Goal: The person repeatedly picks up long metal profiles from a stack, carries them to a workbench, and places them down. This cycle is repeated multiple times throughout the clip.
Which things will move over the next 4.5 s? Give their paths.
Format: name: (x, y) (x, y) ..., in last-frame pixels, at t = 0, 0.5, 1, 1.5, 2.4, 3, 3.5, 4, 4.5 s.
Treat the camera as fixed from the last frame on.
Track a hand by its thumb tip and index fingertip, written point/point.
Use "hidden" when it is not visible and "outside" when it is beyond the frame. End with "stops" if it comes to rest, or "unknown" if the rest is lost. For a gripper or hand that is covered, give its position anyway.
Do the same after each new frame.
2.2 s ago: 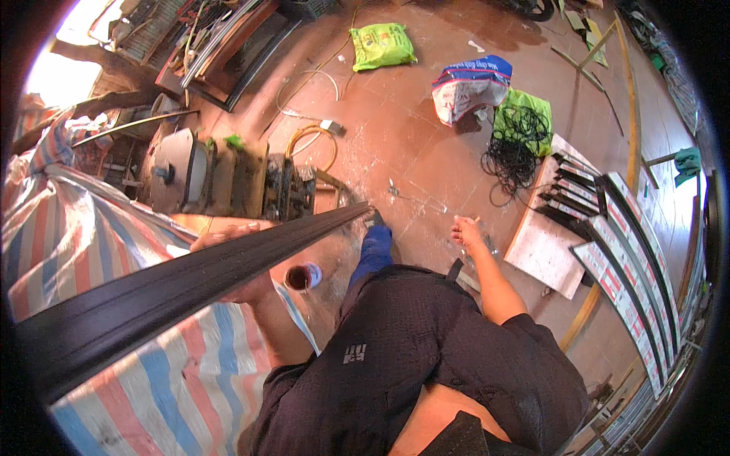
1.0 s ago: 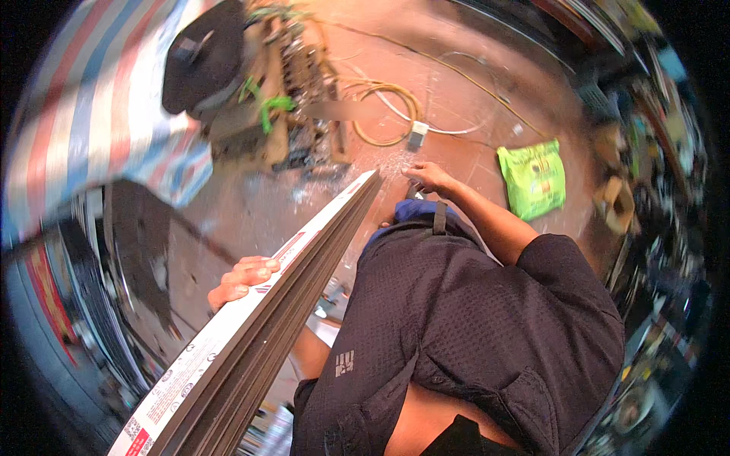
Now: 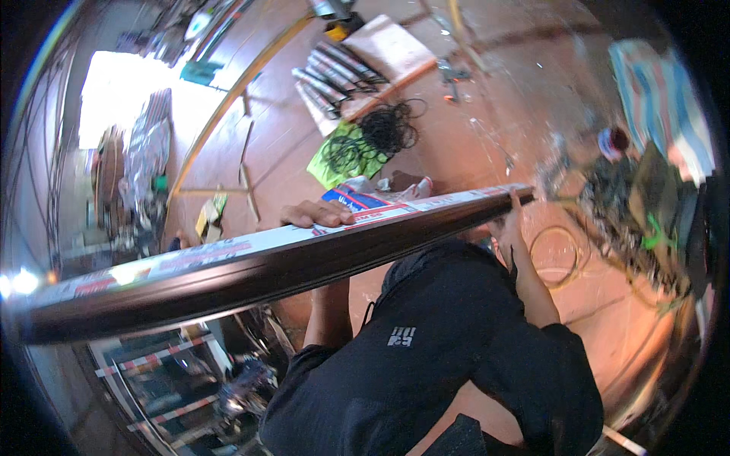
long dark metal profile with white printed film: (308, 253) (382, 220) (423, 225) (444, 213) (449, 196) (462, 197) stops
left hand: (282, 248)/(304, 222) (195, 245)/(205, 227) (270, 241)/(292, 226) (286, 224)/(309, 213) (308, 195)/(325, 192) (305, 196)/(319, 190) stops
right hand: (516, 188)/(494, 190) (519, 191)/(511, 193) (547, 197)/(546, 201) (559, 191)/(559, 198) (579, 184)/(580, 192) (579, 186)/(580, 192) (578, 189)/(578, 194) (577, 185)/(576, 191) (580, 189)/(580, 197)

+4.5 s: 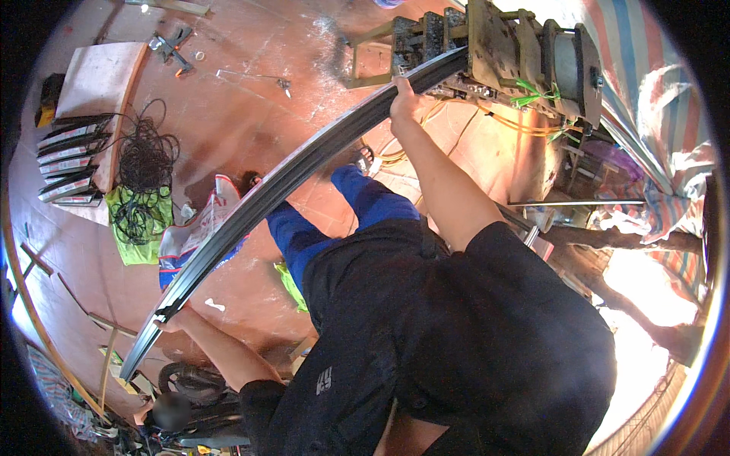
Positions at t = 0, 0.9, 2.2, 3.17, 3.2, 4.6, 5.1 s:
long dark metal profile with white printed film: (277, 186) (237, 224) (245, 205) hidden hidden (284, 178) (283, 179)
right hand: (399, 76)/(400, 80) (396, 69)/(397, 86) (392, 72)/(388, 80) (273, 72)/(262, 62) (287, 56)/(266, 45) (394, 77)/(398, 81) (392, 77)/(397, 82)

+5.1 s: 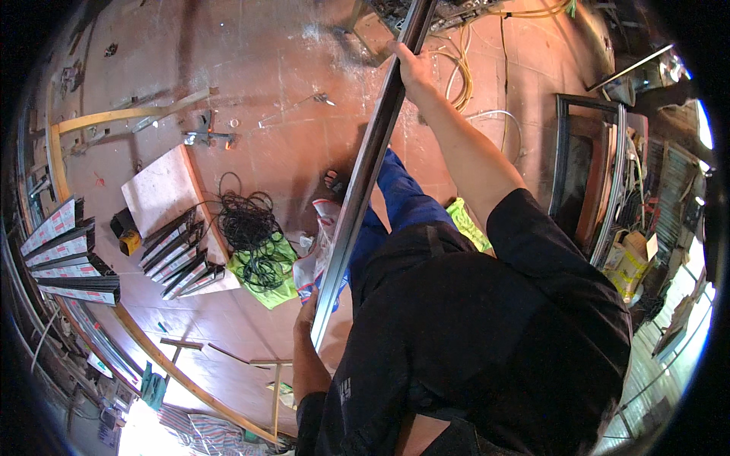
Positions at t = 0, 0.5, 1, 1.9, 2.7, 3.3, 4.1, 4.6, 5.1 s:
long dark metal profile with white printed film: (363, 182) (372, 186) (374, 184) (374, 172) (375, 171) (381, 174) (380, 168) (382, 163) (383, 162)
left hand: (314, 287)/(329, 297) (327, 278)/(332, 283) (330, 277)/(338, 290) (322, 294)/(334, 304) (319, 284)/(333, 296) (350, 315)/(339, 296) (345, 303)/(332, 286) stops
right hand: (391, 45)/(401, 45) (402, 38)/(407, 39) (404, 39)/(411, 40) (392, 52)/(405, 47) (400, 35)/(405, 37) (402, 50)/(407, 52) (404, 42)/(407, 46) (410, 32)/(408, 43) (409, 36)/(411, 42)

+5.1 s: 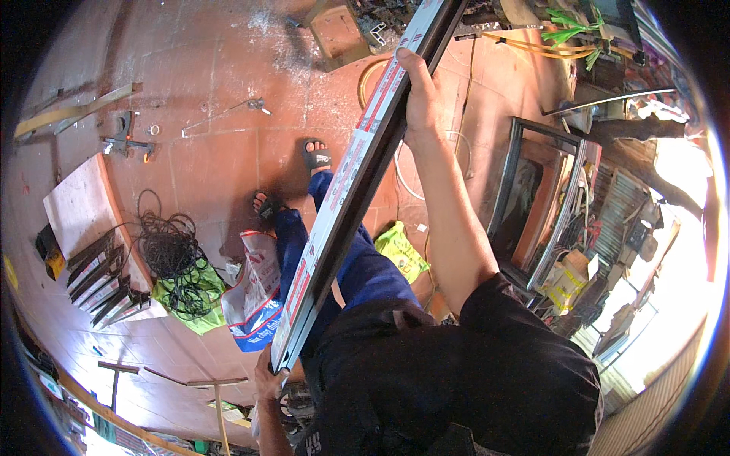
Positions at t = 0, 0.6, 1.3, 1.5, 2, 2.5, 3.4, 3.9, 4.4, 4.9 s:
long dark metal profile with white printed film: (334, 226) (332, 224) (324, 237) (331, 229) (328, 234) (320, 231) (295, 234) (287, 297) (277, 304) (273, 298)
left hand: (288, 370)/(268, 343) (288, 375)/(268, 349) (284, 374)/(261, 348) (284, 372)/(264, 346) (285, 367)/(265, 342) (284, 359)/(267, 337) (266, 333)/(252, 318) (282, 342)/(268, 325) (282, 342)/(271, 325) (278, 332)/(262, 311)
right hand: (402, 56)/(398, 61) (399, 57)/(398, 64) (396, 63)/(396, 67) (409, 46)/(401, 55) (413, 40)/(405, 50) (407, 39)/(400, 50) (381, 42)/(391, 57) (393, 30)/(385, 40) (393, 19)/(385, 42) (389, 16)/(382, 49)

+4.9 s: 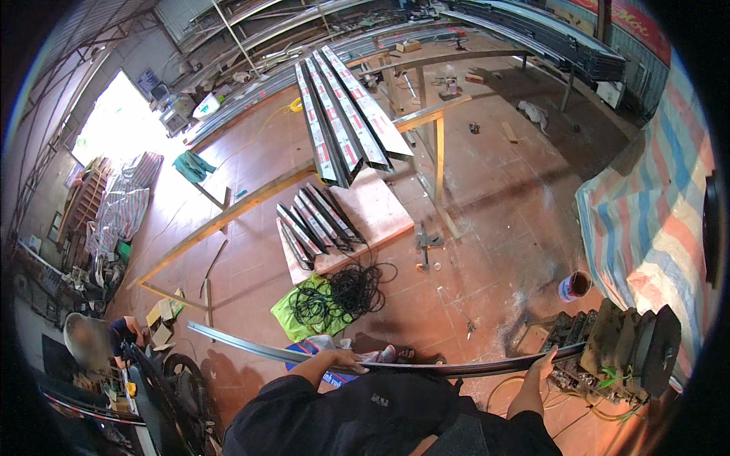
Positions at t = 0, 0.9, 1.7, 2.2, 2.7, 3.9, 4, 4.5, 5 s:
long dark metal profile with white printed film: (388, 368) (393, 367) (312, 321) (341, 248) (399, 202) (357, 90) (346, 97) (326, 106) (326, 106)
left hand: (365, 373)/(367, 363) (352, 370)/(354, 365) (286, 322)/(283, 298) (347, 263)/(345, 245) (418, 211)/(400, 189) (365, 295)/(361, 304) (366, 298)/(365, 309) (409, 276)/(402, 278) (361, 121)/(342, 122)
right hand: (557, 344)/(541, 359) (550, 350)/(541, 364) (475, 358)/(501, 350) (484, 400)/(504, 394) (488, 418)/(507, 413) (387, 110)/(391, 115) (375, 108)/(382, 110) (505, 218)/(507, 224) (532, 208)/(532, 214)

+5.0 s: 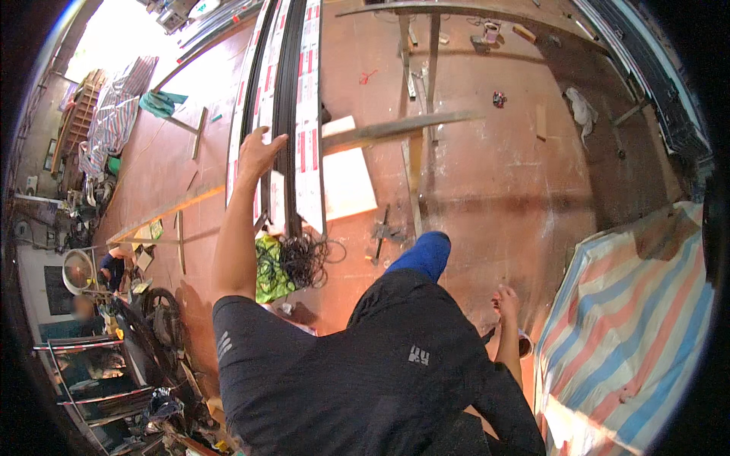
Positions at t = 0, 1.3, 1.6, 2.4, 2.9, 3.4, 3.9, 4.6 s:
long dark metal profile with white printed film: hidden (585, 18) (585, 18) (585, 18) (555, 18) (562, 24) (634, 63) (672, 234)
left hand: (285, 139)/(264, 131) (371, 91)/(350, 83) (491, 83)/(480, 65) (560, 26)/(555, 25) (546, 3)/(557, 16) outside/(588, 4) (646, 48)/(667, 67) (658, 181)/(670, 214)
right hand: (500, 286)/(498, 289) (554, 178)/(553, 186) (583, 171)/(582, 178) (614, 82)/(624, 70) (598, 107)/(614, 101) (590, 137)/(613, 149) (550, 187)/(549, 203) (492, 192)/(477, 199)

